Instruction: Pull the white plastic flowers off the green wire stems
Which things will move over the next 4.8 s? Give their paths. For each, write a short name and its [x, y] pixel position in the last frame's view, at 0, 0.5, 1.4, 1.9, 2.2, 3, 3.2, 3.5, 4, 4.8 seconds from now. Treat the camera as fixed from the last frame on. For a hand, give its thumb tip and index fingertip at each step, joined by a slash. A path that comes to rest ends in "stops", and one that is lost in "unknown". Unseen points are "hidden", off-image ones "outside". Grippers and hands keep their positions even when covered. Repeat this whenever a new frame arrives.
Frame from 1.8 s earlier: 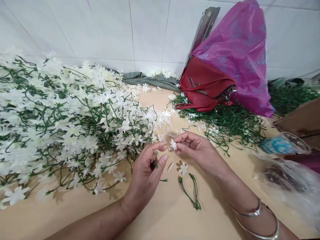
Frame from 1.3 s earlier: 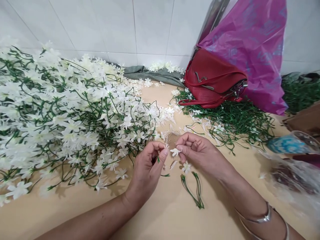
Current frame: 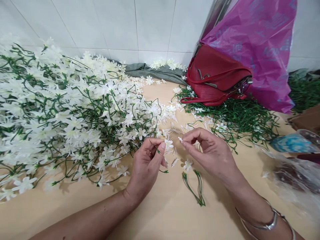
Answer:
green wire stem: [159, 153] [164, 154] [163, 149] [173, 167] [173, 167] [171, 172] stops
white plastic flower: [168, 144] [173, 145] [178, 140] [182, 141] [180, 146] [178, 150] [177, 148] [174, 149] [176, 146] [173, 148]
left hand: [167, 143]/[164, 148] [170, 148]/[170, 149] [163, 148]/[169, 146] [169, 146]/[169, 147] [170, 147]/[170, 149] [173, 152]/[174, 158] [172, 150]/[172, 157] [170, 149]/[171, 155] [171, 149]/[172, 153] [169, 147]/[169, 154]
right hand: [184, 142]/[186, 145] [172, 147]/[179, 146] [178, 139]/[181, 142] [182, 140]/[184, 141] [180, 144]/[181, 147] [177, 148]/[180, 152] [175, 146]/[178, 151] [173, 144]/[176, 151] [176, 143]/[175, 143] [171, 146]/[174, 149]

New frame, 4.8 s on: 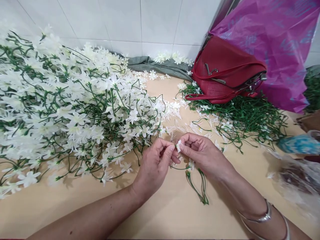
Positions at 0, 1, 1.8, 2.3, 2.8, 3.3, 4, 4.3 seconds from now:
green wire stem: [175, 168] [185, 159] [184, 159] [187, 158] [178, 137] [179, 136] stops
white plastic flower: [178, 147] [181, 146] [181, 143] [178, 138] [185, 142] [191, 146] hidden hidden
white plastic flower: [191, 165] [191, 165] [191, 165] [191, 165] [191, 165] [191, 165] [184, 138] [185, 140]
left hand: [173, 145]/[174, 152] [179, 151]/[178, 143] [181, 153]/[183, 149] [178, 155]/[178, 145] [171, 151]/[174, 139] [188, 163]/[194, 157] [181, 137]/[179, 142] [183, 138]/[181, 144]
right hand: [176, 145]/[179, 148] [185, 134]/[187, 137] [187, 134]/[181, 127] [195, 131]/[186, 131] [197, 127]/[194, 121] [198, 126]/[196, 121] [202, 133]/[201, 131] [192, 137]/[187, 136]

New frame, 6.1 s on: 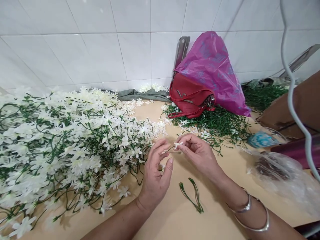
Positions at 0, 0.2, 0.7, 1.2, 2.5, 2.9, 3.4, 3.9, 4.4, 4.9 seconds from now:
green wire stem: [167, 151] [164, 165] [163, 151] [165, 156] [170, 169] [169, 168] [168, 153] [166, 153] [167, 155] [167, 158]
white plastic flower: [162, 169] [169, 173] [168, 177] [175, 181] [177, 167] [175, 164] [171, 162] [172, 162] stops
white plastic flower: [178, 145] [175, 154] [185, 147] hidden [172, 149] [171, 150] [169, 150] stops
left hand: [170, 158]/[172, 147] [171, 157]/[172, 146] [165, 150]/[166, 148] [165, 157]/[168, 158] [167, 152]/[168, 154] [166, 151]/[166, 157] stops
right hand: [177, 145]/[181, 146] [175, 152]/[177, 153] [184, 147]/[186, 147] unknown

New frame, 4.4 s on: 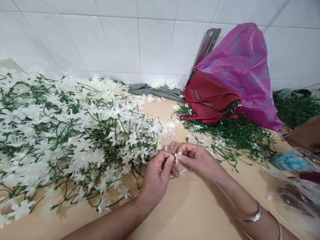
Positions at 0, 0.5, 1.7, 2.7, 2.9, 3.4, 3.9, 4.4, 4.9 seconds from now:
green wire stem: [175, 160] [174, 164] [175, 181] [176, 181] [175, 180] [173, 173] [140, 192] [135, 198] [135, 198]
white plastic flower: [182, 171] [182, 171] [184, 176] [186, 176] [186, 175] [189, 171] [125, 211] hidden hidden
white plastic flower: [177, 157] [176, 157] [178, 160] [179, 157] [180, 158] [185, 153] [144, 208] [121, 201] [121, 201]
left hand: [174, 156]/[175, 166] [174, 155]/[175, 164] [175, 158]/[177, 168] [174, 155]/[178, 164] [175, 156]/[178, 165] [167, 151]/[178, 156] [191, 181]/[198, 178] [181, 166]/[188, 165] [181, 163]/[183, 159]
right hand: [176, 157]/[180, 160] [175, 156]/[178, 156] [178, 159]/[181, 161] [181, 156]/[175, 151] [179, 157]/[179, 158] [184, 152]/[186, 153] [175, 156]/[170, 148] [190, 144]/[195, 151] [196, 135]/[196, 145]

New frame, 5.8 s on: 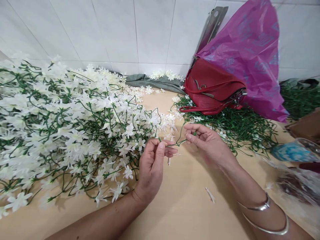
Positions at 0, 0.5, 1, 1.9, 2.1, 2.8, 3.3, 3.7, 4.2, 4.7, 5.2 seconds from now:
green wire stem: [178, 143] [175, 137] [173, 136] [198, 170] [184, 158] [198, 174] [195, 163] [181, 170] [197, 190] [187, 176] [183, 171]
clump of loose white flowers: hidden hidden hidden hidden hidden hidden hidden [177, 100] [177, 100] [177, 100] [171, 97]
left hand: [165, 141]/[166, 147] [168, 142]/[167, 149] [167, 140]/[167, 147] [190, 179]/[201, 179] [176, 159]/[182, 163] [194, 174]/[195, 181] [190, 171]/[195, 169] [177, 150]/[179, 154] [199, 182]/[203, 185] [188, 160]/[188, 165] [184, 155]/[185, 164]
right hand: [185, 135]/[184, 129] [184, 138]/[185, 122] [175, 147]/[173, 142] [214, 122]/[209, 120] [217, 124]/[213, 114] [201, 153]/[200, 156] [193, 141]/[192, 143] [190, 128]/[190, 128] [192, 128]/[191, 129] [185, 125]/[182, 126] [170, 100]/[167, 102]

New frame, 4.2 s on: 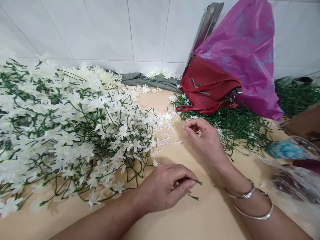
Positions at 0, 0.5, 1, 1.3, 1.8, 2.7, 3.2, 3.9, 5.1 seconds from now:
green wire stem: [192, 190] [182, 176] [178, 171] [177, 166] [172, 159] [168, 161] [166, 151] hidden [175, 171]
clump of loose white flowers: [173, 99] [173, 99] [167, 96] [161, 120] [184, 147] stops
left hand: [193, 182]/[198, 185] [183, 160]/[184, 165] [180, 155]/[181, 164] [176, 150]/[178, 159] [172, 146]/[173, 154] [173, 147]/[175, 148] [173, 148]/[172, 144] [175, 149]/[172, 148] [174, 152]/[178, 158]
right hand: [188, 127]/[187, 128] [181, 124]/[178, 126] [166, 99]/[164, 101] [166, 121]/[165, 125] [201, 135]/[198, 138] [189, 134]/[186, 134] [187, 138]/[185, 142] [179, 146]/[177, 149] [180, 153]/[182, 157]

